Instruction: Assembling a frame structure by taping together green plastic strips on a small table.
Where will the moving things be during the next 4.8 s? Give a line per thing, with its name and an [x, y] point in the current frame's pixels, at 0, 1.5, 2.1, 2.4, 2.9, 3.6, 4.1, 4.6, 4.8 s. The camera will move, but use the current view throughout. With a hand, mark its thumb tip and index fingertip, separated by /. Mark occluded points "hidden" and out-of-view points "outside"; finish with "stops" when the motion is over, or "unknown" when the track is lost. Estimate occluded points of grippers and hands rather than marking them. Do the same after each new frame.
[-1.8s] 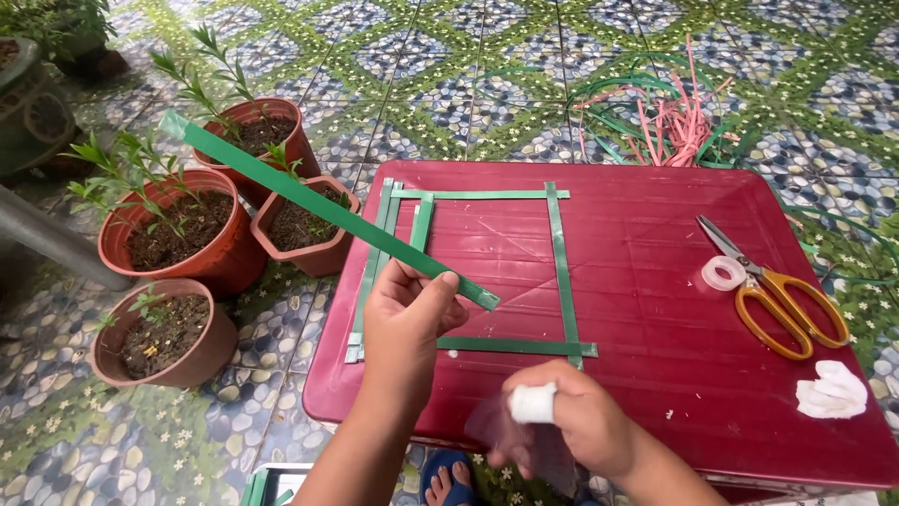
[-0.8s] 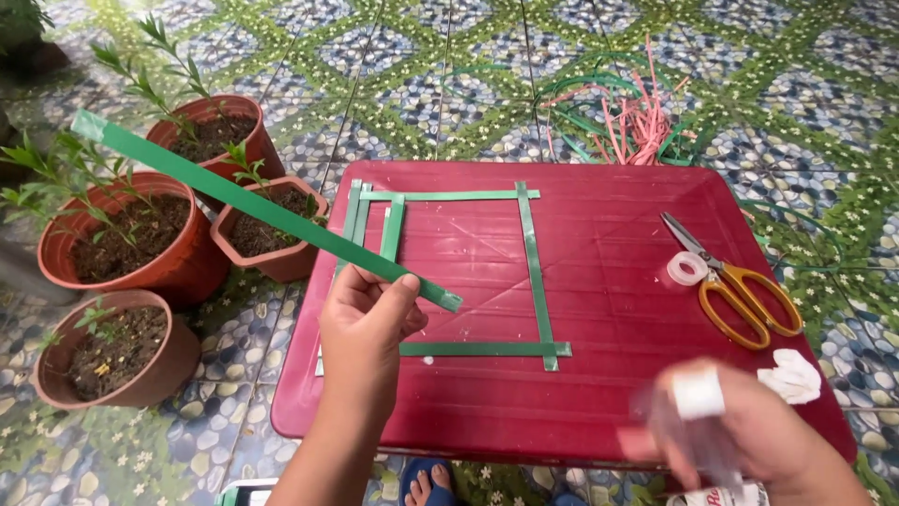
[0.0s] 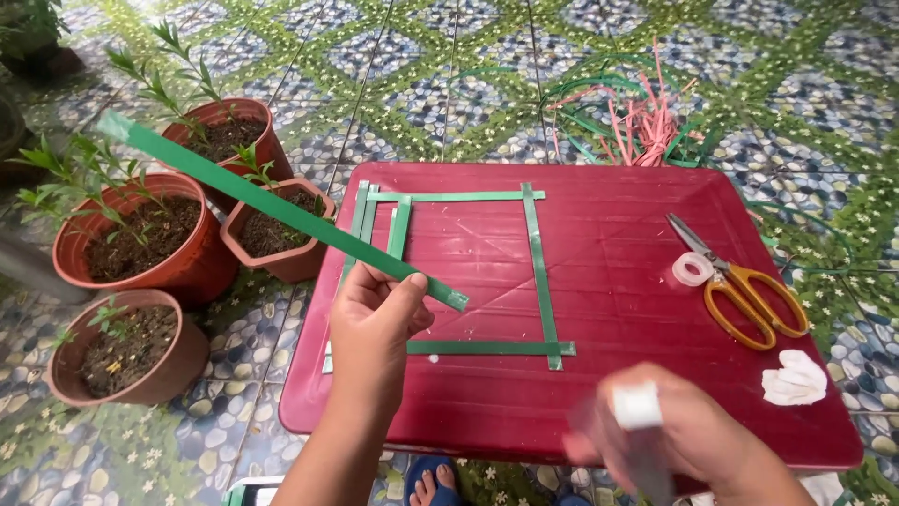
single green plastic strip: [285, 212] [427, 235] [516, 247] [520, 239] [530, 231] stops
clear plastic protractor: [624, 447] [577, 311] [550, 331] [546, 341] stops
left hand: [417, 280]/[405, 289] [477, 325]/[458, 330] [519, 344]/[522, 325] [520, 345]/[525, 320] [523, 348]/[534, 318] stops
right hand: [614, 405]/[611, 426] [597, 299]/[580, 311] [559, 331]/[550, 343] [551, 342]/[543, 347] [543, 353]/[533, 337] [527, 356]/[519, 335] stops

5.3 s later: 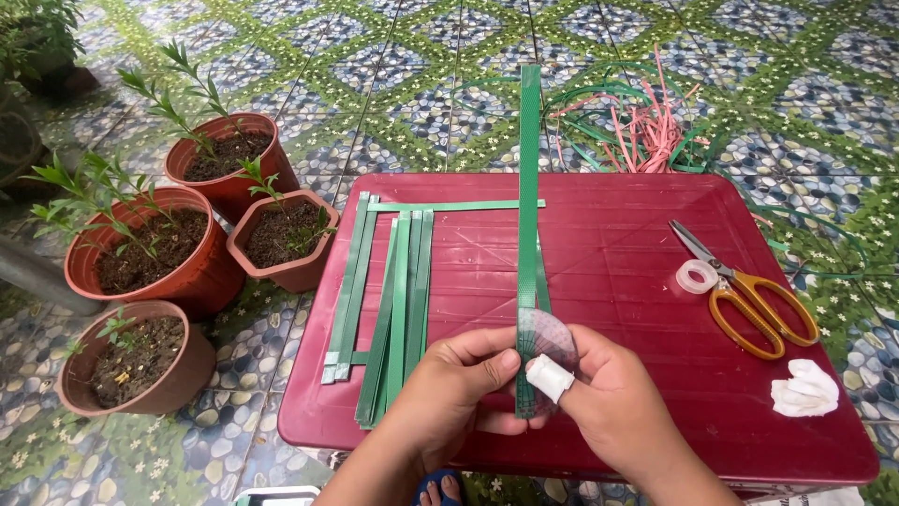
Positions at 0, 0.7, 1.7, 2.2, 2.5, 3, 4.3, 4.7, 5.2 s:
single green plastic strip: [528, 243] [528, 240] [496, 260] [489, 262] [478, 265] [553, 297] [558, 311] [559, 314] [498, 369]
clear plastic protractor: [545, 360] [546, 358] [530, 376] [523, 379] [525, 374] [583, 315] [579, 326] [579, 327] [520, 376]
left hand: [520, 359]/[539, 337] [521, 357]/[538, 334] [499, 338]/[508, 340] [488, 339]/[500, 355] [483, 336]/[495, 339] [525, 374]/[505, 404] [536, 379]/[528, 409] [529, 374]/[546, 378] [484, 336]/[517, 328]
right hand: [526, 368]/[516, 349] [527, 366]/[518, 350] [512, 380]/[507, 376] [507, 383]/[501, 376] [519, 375]/[518, 380] [566, 325]/[570, 313] [563, 329]/[566, 314] [561, 334]/[562, 320] [504, 384]/[501, 381]

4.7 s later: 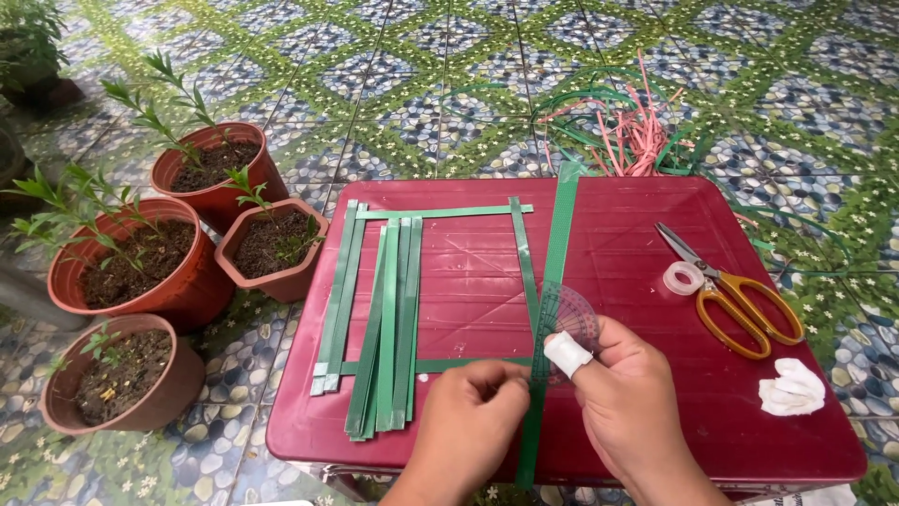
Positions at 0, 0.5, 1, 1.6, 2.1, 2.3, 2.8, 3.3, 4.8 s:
single green plastic strip: [546, 320] [486, 377] [481, 397] [527, 430] [526, 429] [529, 430] [508, 466] [487, 478] [489, 479]
clear plastic protractor: [566, 333] [509, 383] [564, 330] [565, 325] [566, 325] [568, 326] [526, 371] [506, 384] [516, 381]
left hand: [517, 381]/[534, 385] [471, 345]/[504, 336] [482, 353]/[496, 374] [523, 388]/[501, 422] [525, 388]/[504, 424] [527, 389]/[516, 424] [484, 344]/[509, 340] [467, 344]/[498, 335] [462, 343]/[492, 335]
right hand: [549, 340]/[549, 326] [493, 392]/[490, 389] [550, 341]/[549, 321] [548, 336]/[545, 317] [549, 337]/[546, 320] [550, 336]/[550, 327] [508, 377]/[502, 354] [488, 398]/[482, 373] [503, 385]/[499, 360]

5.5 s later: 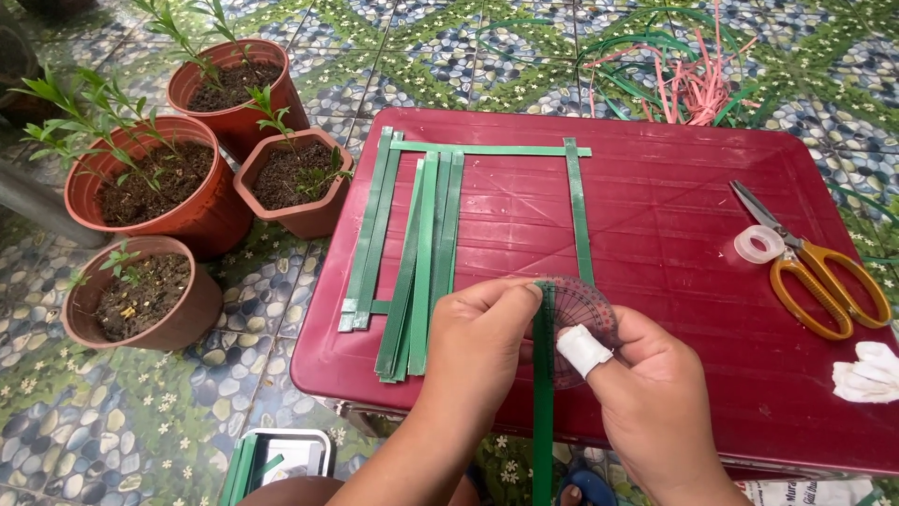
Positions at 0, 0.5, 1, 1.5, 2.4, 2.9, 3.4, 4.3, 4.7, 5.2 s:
single green plastic strip: [542, 443] [541, 444] [541, 445] [541, 445] [486, 290] hidden hidden hidden hidden hidden
clear plastic protractor: [575, 332] [571, 331] [574, 330] [575, 329] [725, 273] [814, 264] [847, 250] [805, 298] [820, 271] [820, 271]
bundle of green plastic strips: [424, 261] [424, 261] [424, 261] [424, 261] [424, 261] [432, 244] [414, 239] [411, 255] stops
left hand: [533, 294]/[556, 306] [534, 298]/[561, 306] [534, 296]/[561, 300] [534, 295]/[561, 296] [508, 283]/[490, 266] [466, 257]/[414, 202] [430, 242]/[402, 199] [561, 308]/[559, 275] [550, 293]/[549, 252] [534, 272]/[530, 241]
right hand: [560, 331]/[558, 301] [560, 331]/[558, 300] [560, 329]/[557, 299] [558, 331]/[553, 301] [654, 290]/[645, 266] [692, 281]/[676, 256] [734, 274]/[723, 240] [759, 318]/[749, 273] [773, 273]/[779, 244] [683, 289]/[673, 306]

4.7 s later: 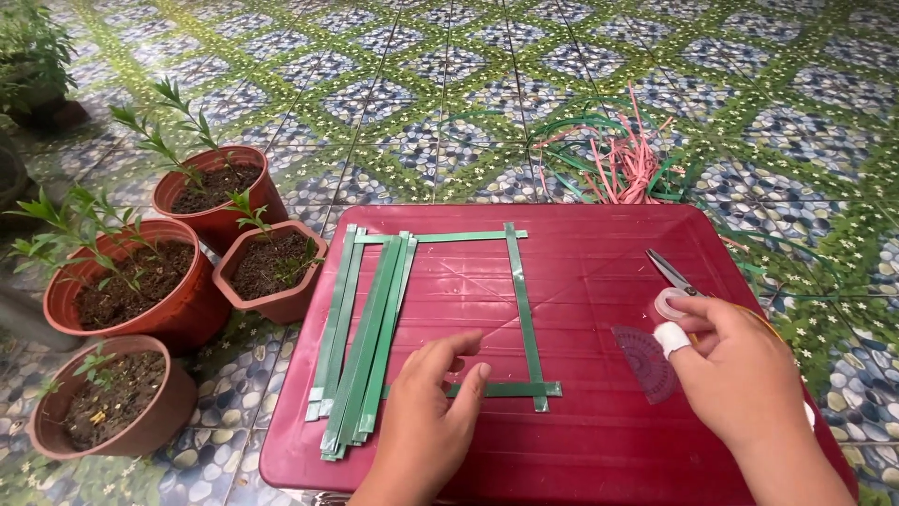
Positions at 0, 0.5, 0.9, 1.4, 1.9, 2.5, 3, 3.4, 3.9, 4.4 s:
left hand: [481, 370]/[479, 333] [465, 354]/[463, 326] [456, 349]/[467, 337] [451, 347]/[463, 340] [451, 349]/[464, 341] [452, 348]/[463, 341] [451, 348]/[462, 341] [455, 349]/[466, 341] stops
right hand: [663, 335]/[668, 309] [591, 356]/[586, 372] [583, 364]/[570, 357] [574, 370]/[567, 350] [570, 369]/[564, 362] [569, 373]/[567, 366] [567, 375]/[577, 376] [587, 363]/[579, 356] [806, 464]/[655, 431] [550, 418]/[550, 408]

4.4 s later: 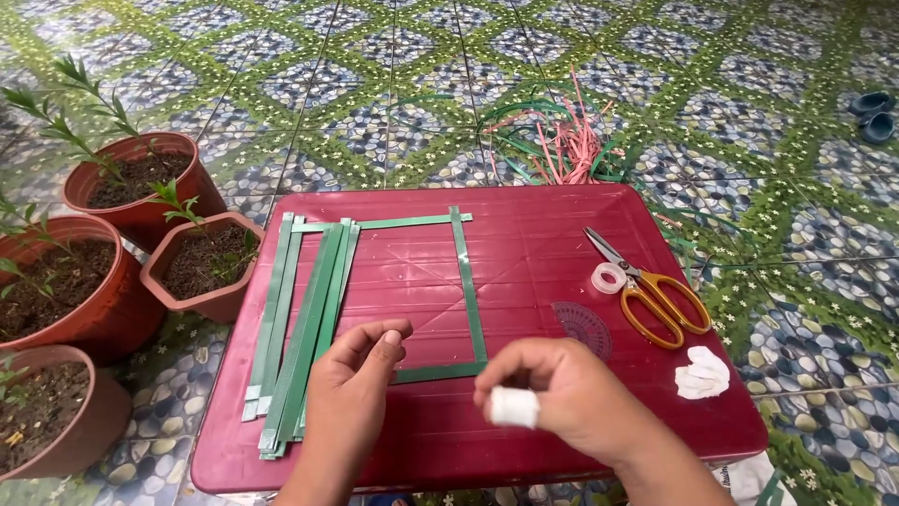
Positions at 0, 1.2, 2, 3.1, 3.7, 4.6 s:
left hand: [395, 336]/[410, 327] [406, 356]/[410, 334] [416, 365]/[417, 340] [417, 367]/[418, 343] [333, 343]/[287, 330] [303, 349]/[299, 346]
right hand: [487, 398]/[487, 388] [529, 339]/[507, 332] [517, 343]/[498, 340] [520, 343]/[498, 339] [519, 344]/[498, 340] [503, 360]/[487, 353]

